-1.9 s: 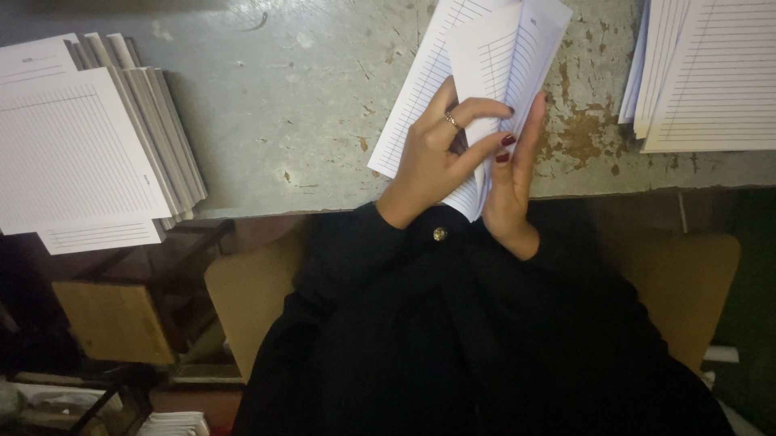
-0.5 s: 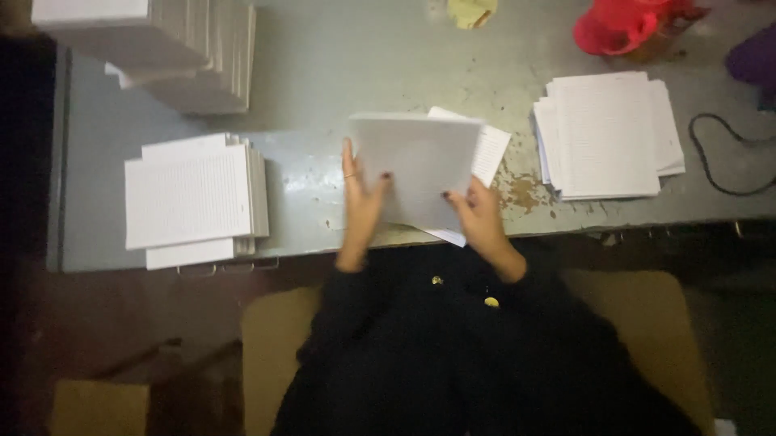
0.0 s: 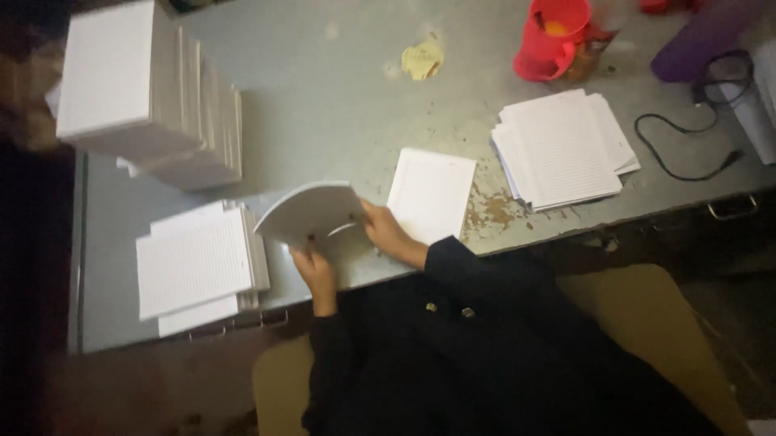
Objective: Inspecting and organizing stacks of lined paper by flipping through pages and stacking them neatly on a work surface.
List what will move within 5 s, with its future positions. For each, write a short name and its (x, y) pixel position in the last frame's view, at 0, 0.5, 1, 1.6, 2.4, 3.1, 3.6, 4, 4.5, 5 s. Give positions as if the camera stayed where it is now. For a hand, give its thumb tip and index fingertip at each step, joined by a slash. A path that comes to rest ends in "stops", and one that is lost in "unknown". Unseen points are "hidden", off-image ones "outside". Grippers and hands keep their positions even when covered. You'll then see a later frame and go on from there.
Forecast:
thin bundle of lined paper: (310, 212) (400, 188) (575, 134) (566, 142) stops
stack of lined paper: (430, 196) (430, 196) (431, 202) (441, 218) (423, 216) (434, 208) (428, 196) (428, 202) stops
left hand: (315, 246)/(296, 235) (382, 220)/(368, 199) (443, 196)/(438, 175) (441, 212)/(430, 188) (386, 226)/(385, 212) (397, 225)/(399, 210) (393, 215)/(391, 194) (400, 210)/(388, 196) (389, 203)/(391, 195) (392, 202)/(394, 196)
right hand: (360, 219)/(348, 198) (429, 219)/(427, 230) (554, 163)/(554, 161) (487, 257)/(477, 267) (465, 222)/(462, 218) (461, 214)/(461, 200) (453, 215)/(455, 206) (449, 231)/(456, 204) (448, 226)/(451, 204) (447, 229)/(453, 198)

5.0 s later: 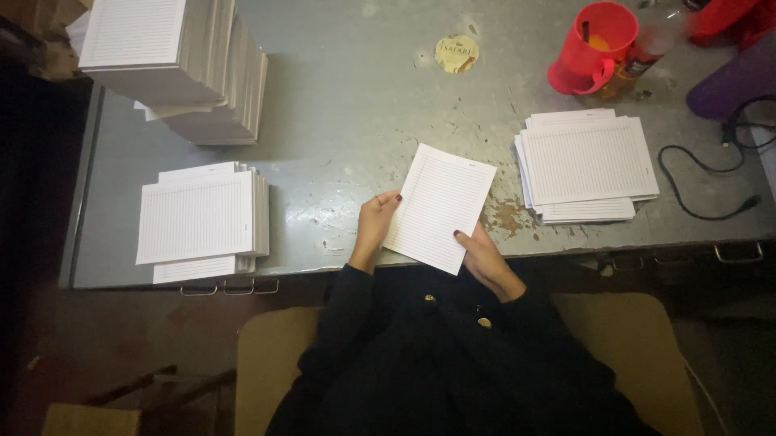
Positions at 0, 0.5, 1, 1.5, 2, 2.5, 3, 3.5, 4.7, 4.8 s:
stack of lined paper: (439, 208) (437, 207) (426, 203) (430, 198) (434, 195) stops
left hand: (403, 197)/(405, 191) (419, 191)/(430, 196) (421, 191)/(438, 207) (446, 212)/(445, 204) (452, 211)/(450, 201) (454, 210)/(449, 198) (454, 210)/(448, 198) (444, 199)/(422, 166) (444, 203)/(426, 168) (439, 203)/(439, 174)

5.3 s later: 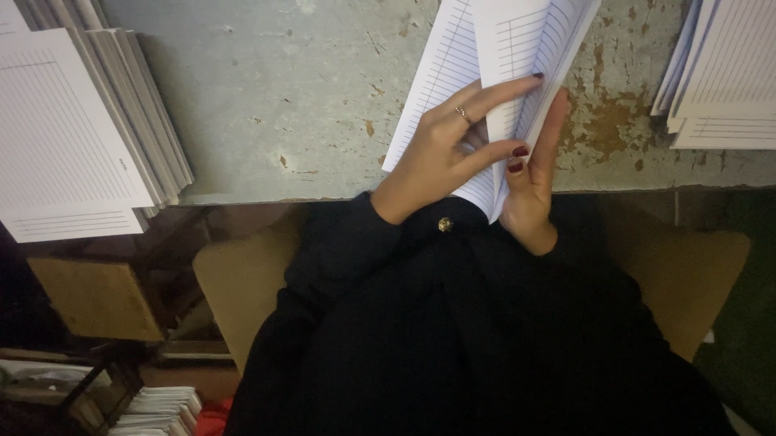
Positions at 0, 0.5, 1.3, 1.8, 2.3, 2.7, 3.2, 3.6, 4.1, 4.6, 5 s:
left hand: (522, 146)/(530, 84) (519, 142)/(533, 82) (496, 122)/(519, 66) (521, 146)/(531, 84) (522, 143)/(533, 83) (520, 144)/(532, 83) (522, 144)/(530, 82) (487, 123)/(519, 72) (523, 145)/(529, 82) (521, 143)/(531, 80) (489, 128)/(492, 51)

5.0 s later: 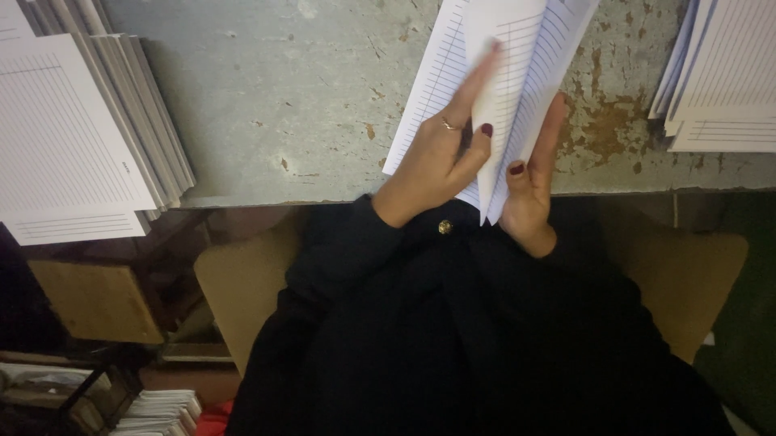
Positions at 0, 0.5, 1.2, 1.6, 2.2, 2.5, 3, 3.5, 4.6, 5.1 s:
left hand: (488, 131)/(491, 55) (520, 149)/(525, 87) (519, 147)/(528, 86) (492, 125)/(523, 84) (517, 144)/(527, 81) (518, 144)/(527, 82) (505, 135)/(518, 84) (521, 148)/(525, 86) (491, 125)/(522, 86) (519, 145)/(527, 83)

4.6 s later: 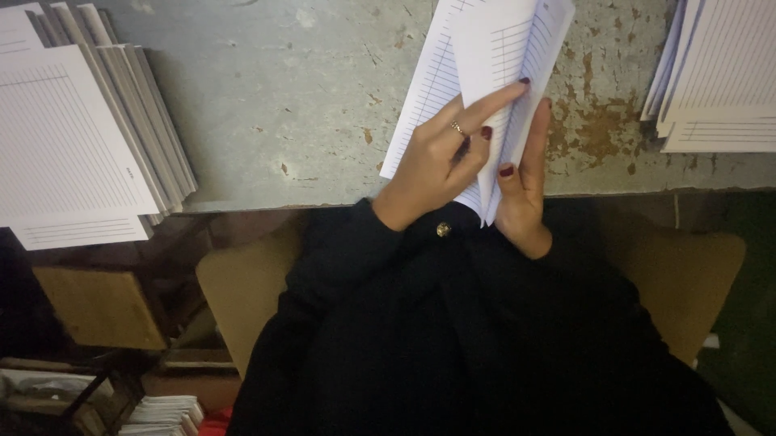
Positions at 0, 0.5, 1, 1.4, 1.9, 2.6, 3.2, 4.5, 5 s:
stack of lined paper: (474, 92) (475, 92) (475, 93) (474, 94) (474, 94) (416, 122) (416, 122) (481, 123) (491, 178)
thin bundle of lined paper: hidden hidden hidden hidden hidden (515, 88) (421, 160) outside outside
left hand: (485, 129)/(513, 91) (513, 148)/(518, 88) (511, 147)/(519, 88) (485, 131)/(513, 92) (509, 147)/(517, 92) (471, 131)/(476, 121) (384, 138)/(321, 93) (471, 106)/(470, 51) (481, 179)/(482, 134)
right hand: (507, 162)/(543, 107) (506, 161)/(545, 104) (507, 162)/(545, 105) (508, 163)/(542, 106) (507, 164)/(543, 106) (526, 157)/(581, 108) (476, 177)/(488, 135) outside (516, 204)/(509, 193)

